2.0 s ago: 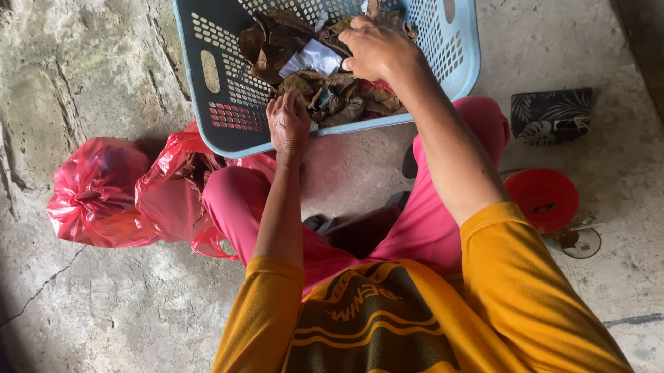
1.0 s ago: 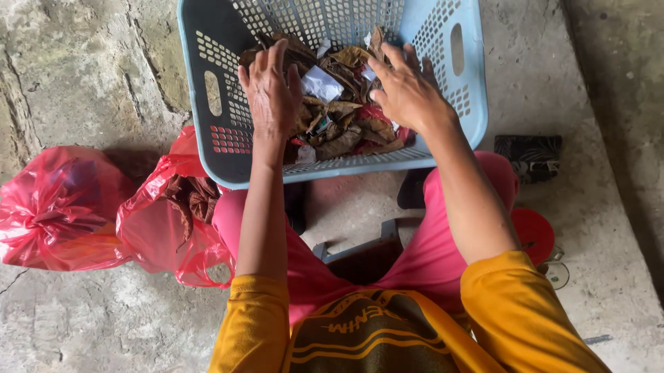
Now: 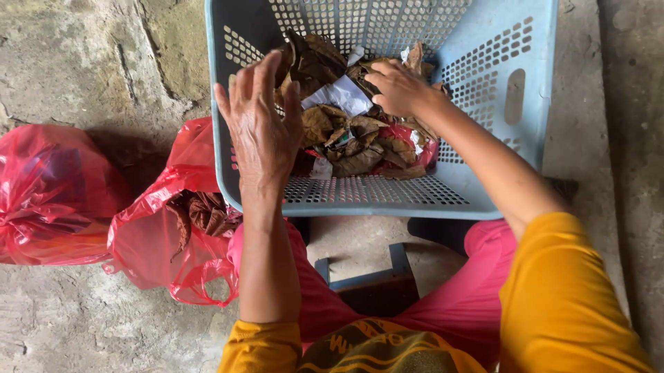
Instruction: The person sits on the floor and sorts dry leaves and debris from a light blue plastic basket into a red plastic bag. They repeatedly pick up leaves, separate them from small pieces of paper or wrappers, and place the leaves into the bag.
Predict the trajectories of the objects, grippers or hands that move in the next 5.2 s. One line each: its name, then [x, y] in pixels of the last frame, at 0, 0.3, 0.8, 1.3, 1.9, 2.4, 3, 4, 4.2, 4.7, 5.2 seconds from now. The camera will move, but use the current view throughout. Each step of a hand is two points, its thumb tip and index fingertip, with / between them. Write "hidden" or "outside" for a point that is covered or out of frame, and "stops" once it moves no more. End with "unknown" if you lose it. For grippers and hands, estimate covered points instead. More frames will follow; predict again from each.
long curled brown leaf: hidden hidden hidden [357, 24] [426, 53] [412, 68] [397, 65] [295, 90] [234, 130] [193, 219] [206, 210]
left hand: [292, 85]/[279, 55] [302, 88]/[289, 60] [302, 94]/[291, 62] [308, 96]/[295, 67] [361, 115]/[358, 95] [384, 119]/[377, 96] [378, 121]/[376, 122] [290, 163]/[286, 164] [240, 203]/[236, 200] [193, 278]/[200, 280] [192, 228]/[189, 239]
right hand: [377, 96]/[367, 76] [335, 81]/[332, 62] [326, 77]/[327, 53] [356, 67]/[358, 37] [427, 124]/[425, 79] [426, 130]/[418, 95] [423, 131]/[420, 100] [417, 106]/[451, 55] [416, 108]/[447, 57] [419, 116]/[443, 67] [421, 114]/[453, 62]

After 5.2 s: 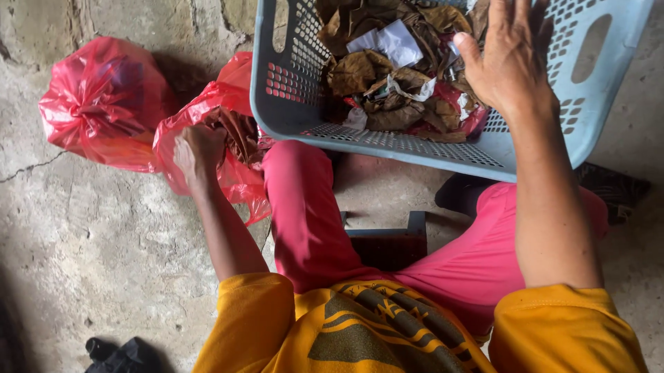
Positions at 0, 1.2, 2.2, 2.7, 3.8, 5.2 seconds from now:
broad crumpled brown leaf: hidden hidden [390, 16] [390, 16] [419, 17] outside
left hand: [217, 137]/[214, 147] [373, 41]/[367, 11] [356, 41]/[350, 28] [344, 44]/[343, 43] [369, 41]/[352, 34] [389, 24]/outside
right hand: [455, 37]/outside [459, 51]/[482, 9] [425, 73]/[429, 46] [414, 76]/[420, 58] [442, 55]/[455, 29] [443, 33]/[442, 12]

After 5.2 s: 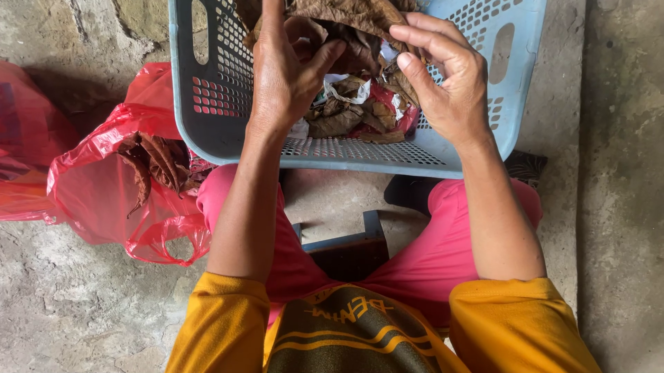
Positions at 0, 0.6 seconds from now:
broad crumpled brown leaf: [351, 13] [327, 11]
right hand: [402, 55]/[396, 32] [373, 78]/[373, 38]

